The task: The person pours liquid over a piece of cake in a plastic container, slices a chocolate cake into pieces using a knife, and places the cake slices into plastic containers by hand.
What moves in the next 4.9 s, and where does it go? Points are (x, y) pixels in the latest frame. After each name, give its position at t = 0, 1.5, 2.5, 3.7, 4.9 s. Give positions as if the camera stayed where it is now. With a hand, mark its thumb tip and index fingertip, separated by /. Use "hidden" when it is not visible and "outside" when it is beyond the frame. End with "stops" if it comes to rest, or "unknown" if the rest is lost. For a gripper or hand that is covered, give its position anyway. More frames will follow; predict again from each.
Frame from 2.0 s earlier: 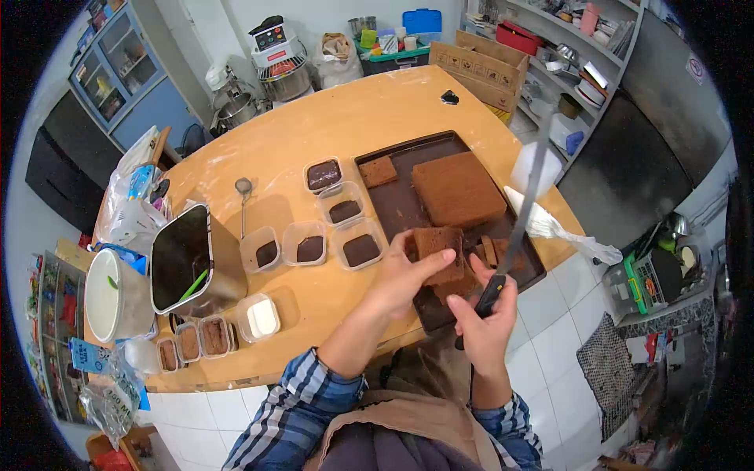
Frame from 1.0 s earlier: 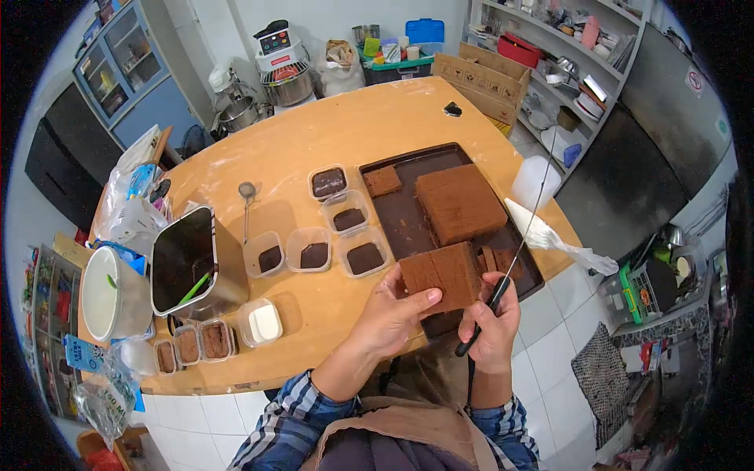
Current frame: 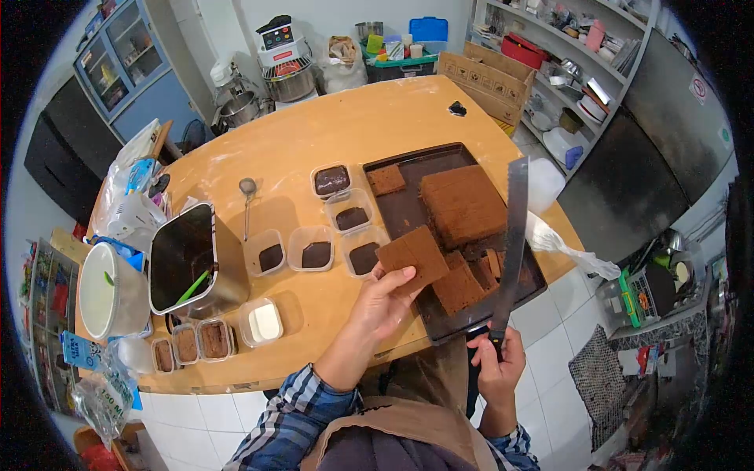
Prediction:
long serrated knife with black handle: (514, 259) (451, 290) (445, 289) stops
chocolate cake block: (413, 258) (402, 262) stops
left hand: (410, 268)/(407, 245) (411, 267)/(390, 246) (341, 255)/(389, 244) (338, 257)/(389, 241) (411, 269)/(387, 246)
right hand: (482, 340)/(486, 328) (466, 355)/(476, 332) stops

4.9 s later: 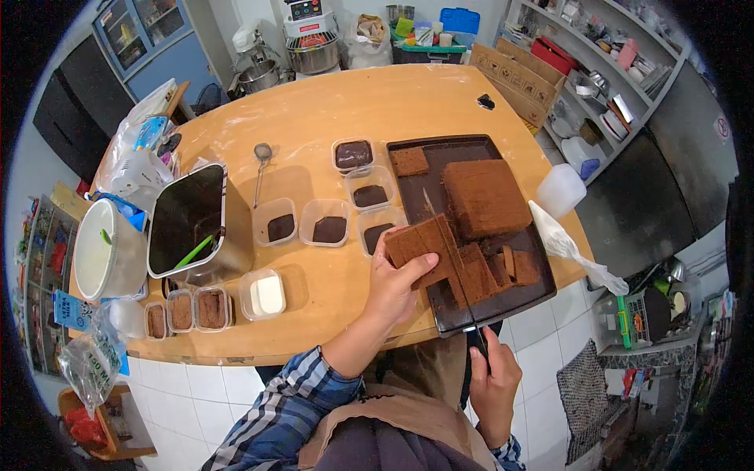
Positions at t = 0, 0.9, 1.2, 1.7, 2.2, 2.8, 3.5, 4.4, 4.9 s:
long serrated knife with black handle: (459, 283) (459, 281) (459, 282) (459, 283) (458, 274) (452, 268) (450, 268) (451, 271) (484, 261)
thin chocolate cake slice: hidden hidden hidden hidden hidden (449, 235) (446, 234) (445, 231) (464, 239)
left hand: (433, 256)/(409, 229) (434, 251)/(411, 229) (432, 251)/(413, 231) (436, 252)/(415, 235) (442, 257)/(421, 240) (436, 244)/(422, 229) (434, 243)/(424, 226) (426, 240)/(422, 225) (422, 237)/(427, 220)
right hand: (475, 352)/(487, 328) (474, 350)/(487, 326) (474, 350)/(487, 327) (475, 353)/(490, 330) (473, 344)/(487, 321) (468, 334)/(482, 311) (470, 328)/(481, 306) (463, 322)/(478, 299) (487, 336)/(497, 317)

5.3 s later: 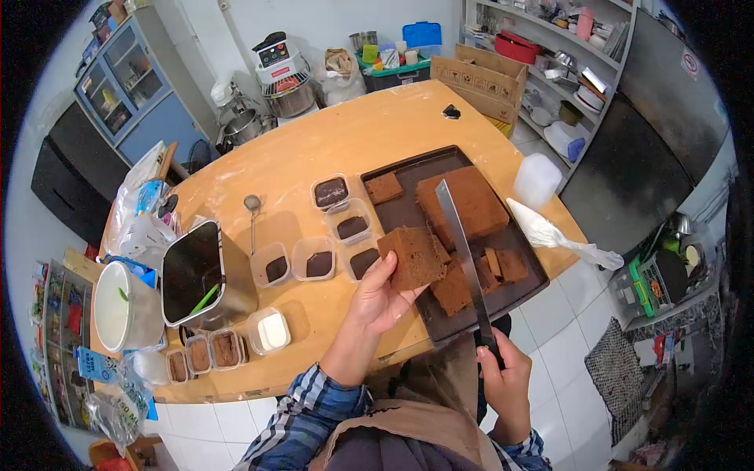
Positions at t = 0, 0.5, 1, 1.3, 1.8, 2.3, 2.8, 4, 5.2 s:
long serrated knife with black handle: (470, 271) (471, 273) (474, 273) (467, 281) (438, 298) (435, 296) (433, 296) (431, 298) (418, 301)
chocolate cake block: (411, 257) (402, 271) (404, 260) (413, 263) (399, 262) stops
left hand: (384, 250)/(414, 235) (348, 252)/(426, 243) (359, 242)/(428, 241) (372, 249)/(417, 237) (399, 266)/(401, 234) (397, 265)/(400, 232) (394, 267)/(399, 232) (390, 270)/(396, 233) unknown
right hand: (482, 350)/(486, 331) (479, 355)/(484, 334) (482, 353)/(486, 336) (477, 356)/(484, 336) (463, 361)/(474, 337) (462, 360)/(471, 336) (460, 359)/(469, 336) (460, 361)/(469, 337) (452, 368)/(460, 343)

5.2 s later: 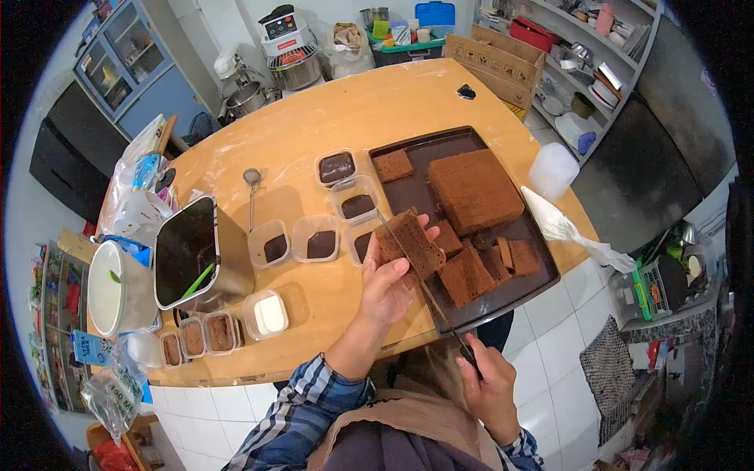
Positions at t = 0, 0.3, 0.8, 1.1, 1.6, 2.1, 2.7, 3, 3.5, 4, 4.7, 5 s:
chocolate cake block: (409, 245) (409, 245) (413, 245) (423, 250) (426, 252) (433, 259) (432, 261) (435, 263) (417, 259) stops
right hand: (458, 364)/(469, 338) (459, 362)/(470, 336) (461, 357)/(470, 334) (458, 351)/(468, 326) (462, 349)/(472, 323) (452, 340)/(465, 314) (449, 336)/(461, 312) (444, 325)/(456, 300) (459, 345)/(472, 315) (464, 356)/(476, 330) stops

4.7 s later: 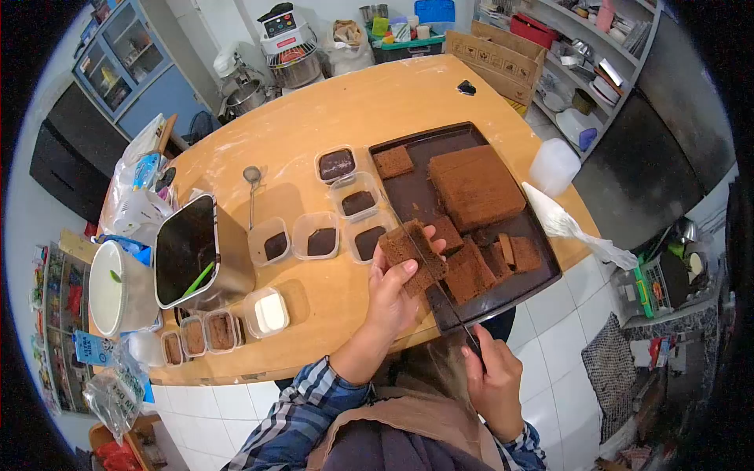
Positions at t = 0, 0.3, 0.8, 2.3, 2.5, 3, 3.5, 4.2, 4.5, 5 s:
long serrated knife with black handle: (437, 285) (437, 285) (436, 286) (437, 287) (438, 288) (436, 285) (441, 284) (430, 280) (429, 279) (417, 256)
left hand: (411, 260)/(415, 226) (410, 259)/(413, 225) (412, 259)/(414, 224) (412, 260)/(411, 227) (412, 261)/(412, 227) (406, 256)/(402, 224) (421, 262)/(415, 228) (413, 265)/(417, 234) (419, 257)/(419, 234) (425, 263)/(427, 240)
right hand: (467, 353)/(478, 327) (465, 353)/(476, 326) (464, 352)/(475, 325) (464, 353)/(476, 326) (464, 354)/(477, 326) (465, 354)/(476, 327) (465, 346)/(478, 320) (461, 345)/(472, 318) (462, 342)/(473, 316) (456, 333)/(468, 304)

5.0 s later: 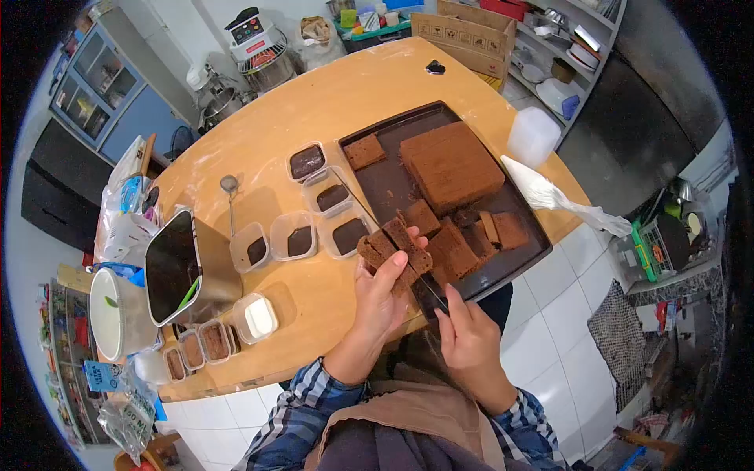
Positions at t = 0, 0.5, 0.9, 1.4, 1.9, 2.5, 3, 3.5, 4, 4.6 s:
long serrated knife with black handle: (391, 245) (395, 257) (401, 265) (414, 269) (454, 238) (488, 229) (495, 233) (499, 233) (467, 239) (436, 251)
chocolate cake block: (392, 253) (387, 255) (385, 256) (385, 262) (393, 259) (384, 261) (400, 172) (391, 184) stops
square chocolate cake piece: hidden (401, 246) (402, 248) (413, 248) (426, 227) (427, 234) (427, 234) (435, 234) (400, 229) (381, 231)
left hand: (396, 252)/(399, 228) (391, 248)/(392, 226) (388, 248)/(395, 228) (389, 250)/(405, 230) (400, 249)/(400, 233) (396, 255)/(390, 242) (411, 194)/(380, 168) (448, 263)/(432, 208) (391, 226)/(398, 206) (339, 221)/(380, 200)
right hand: (441, 320)/(450, 289) (435, 316)/(445, 288) (439, 320)/(449, 292) (443, 319)/(453, 293) (477, 312)/(487, 290) (502, 307)/(512, 289) (509, 309)/(518, 290) (510, 307)/(520, 290) (486, 320)/(494, 299) (468, 327)/(474, 306)

